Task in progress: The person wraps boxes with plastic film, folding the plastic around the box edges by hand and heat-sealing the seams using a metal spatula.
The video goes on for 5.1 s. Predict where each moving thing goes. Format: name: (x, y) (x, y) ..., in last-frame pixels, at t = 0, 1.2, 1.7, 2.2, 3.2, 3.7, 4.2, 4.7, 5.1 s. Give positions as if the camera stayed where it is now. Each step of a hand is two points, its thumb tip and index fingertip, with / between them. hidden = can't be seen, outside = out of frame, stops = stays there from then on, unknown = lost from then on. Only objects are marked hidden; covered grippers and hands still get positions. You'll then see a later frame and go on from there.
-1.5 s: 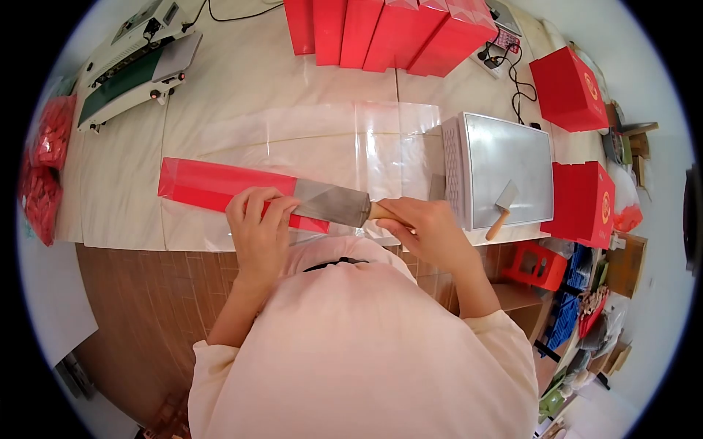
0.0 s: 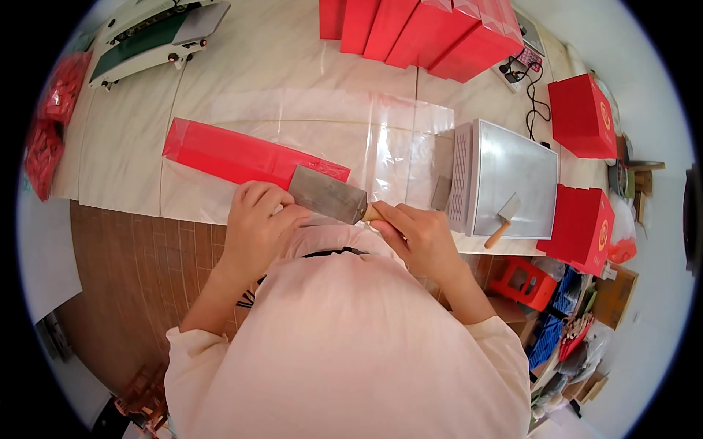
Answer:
red box wrapped in clear film: (255, 162) (249, 156) (252, 156) (251, 156) (258, 155) (261, 150) (219, 145) (211, 149) (220, 149)
metal spatula with wooden handle: (351, 205) (346, 217) (356, 200) (370, 207) (328, 173) (382, 203) (249, 166) (182, 117) (172, 121)
left hand: (301, 221)/(303, 213) (320, 178)/(306, 171) (270, 115)/(260, 126) (195, 108)/(205, 108) (140, 150)/(173, 121) (147, 130)/(181, 109) (149, 116)/(188, 95) (179, 111)/(205, 102) (181, 113)/(204, 104)
right hand: (374, 225)/(377, 208) (375, 235)/(380, 223) (386, 217)/(388, 208) (396, 228)/(400, 218) (355, 198)/(361, 191) (403, 229)/(409, 225) (279, 182)/(288, 172) (202, 123)/(211, 117) (196, 128)/(206, 121)

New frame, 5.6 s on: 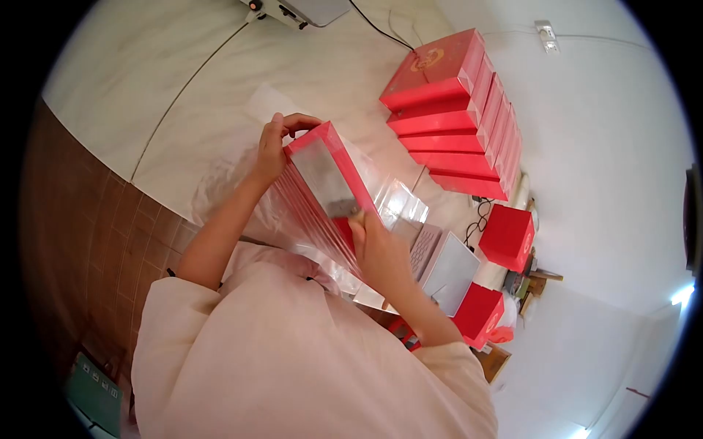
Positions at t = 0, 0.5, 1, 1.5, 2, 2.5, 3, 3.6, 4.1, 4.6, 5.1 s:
red box wrapped in clear film: (324, 200) (329, 214) (307, 206) (377, 244) (356, 231) (318, 224) (370, 149) (346, 227) (398, 269) (411, 277) (405, 271)
metal spatula with wooden handle: (342, 204) (365, 212) (396, 306) (440, 274) stops
left hand: (280, 113)/(318, 125) (282, 101)/(318, 115) (268, 94)/(301, 101) (367, 266)/(371, 233) (377, 296)/(386, 282) (311, 267)/(323, 253) (261, 177)/(284, 187) (274, 163)/(293, 137) (407, 247)/(419, 208) (438, 280)/(441, 280) (422, 300)/(418, 301)
right hand: (348, 224)/(363, 223) (372, 234)/(383, 237) (399, 322)/(407, 323) (438, 281)/(429, 283) (432, 266)/(442, 265) (296, 155)/(324, 112) (426, 249)/(509, 214) (370, 272)/(394, 249) (445, 290)/(456, 284) (452, 312)/(455, 310) (433, 303)/(432, 310)

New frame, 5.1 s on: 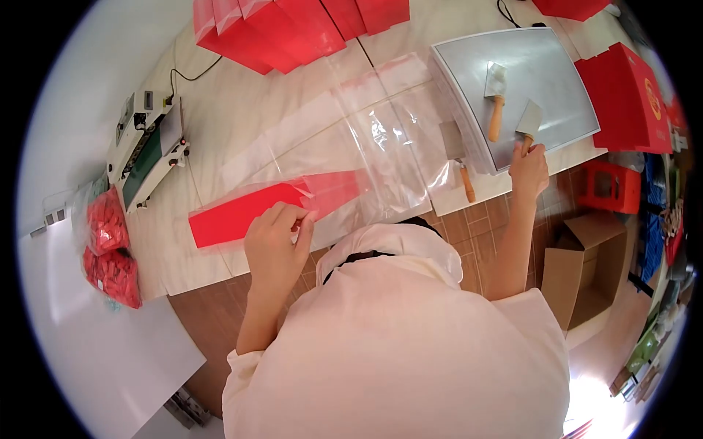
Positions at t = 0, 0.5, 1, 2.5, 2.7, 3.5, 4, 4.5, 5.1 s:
metal spatula with wooden handle: (527, 132) (536, 120) (391, 164) (317, 205) (321, 205) (327, 216) (314, 193) (313, 192) (540, 101)
left hand: (311, 214)/(302, 222) (306, 187)/(295, 203) (285, 198)/(276, 211) (282, 234)/(275, 231) (278, 222)/(272, 219) (269, 202)/(263, 202) (263, 190)/(249, 173) (274, 200)/(272, 200) (158, 246)/(151, 231)
right hand: (518, 142)/(530, 153) (531, 132)/(540, 141) (424, 167)/(425, 148) (333, 212)/(344, 200) (339, 216)/(348, 202) (347, 220)/(348, 208) (327, 198)/(335, 185) (324, 196)/(337, 187) (542, 108)/(544, 120)

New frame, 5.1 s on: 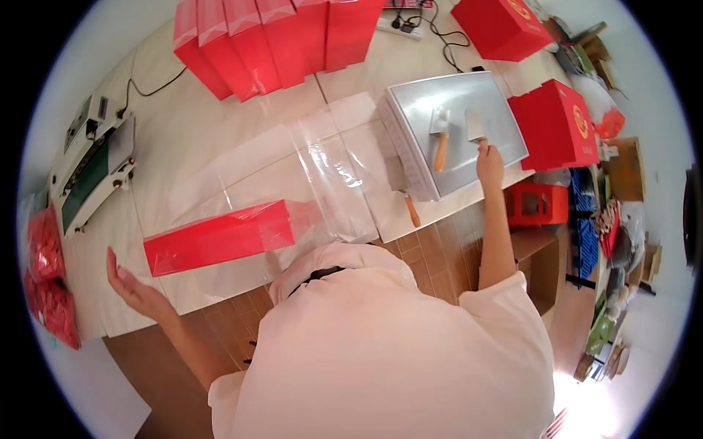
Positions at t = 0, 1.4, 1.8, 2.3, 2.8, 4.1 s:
red box wrapped in clear film: (220, 238) (220, 238) (209, 241) (203, 243) (200, 243) (192, 243)
metal spatula with wooden handle: (440, 139) (440, 139) (440, 139) (440, 136) (404, 169) (290, 229)
metal spatula with wooden handle: (479, 135) (464, 157) stops
left hand: (118, 268)/(109, 250) (159, 263)/(161, 247) (133, 254)/(144, 230) (156, 264)/(159, 253) (258, 244)/(248, 251) (226, 246)/(224, 242)
right hand: (481, 141)/(481, 151) (279, 179)/(269, 181) (270, 207)/(258, 200) (439, 142)/(450, 138) (410, 176)/(410, 168) (307, 239)/(309, 228)

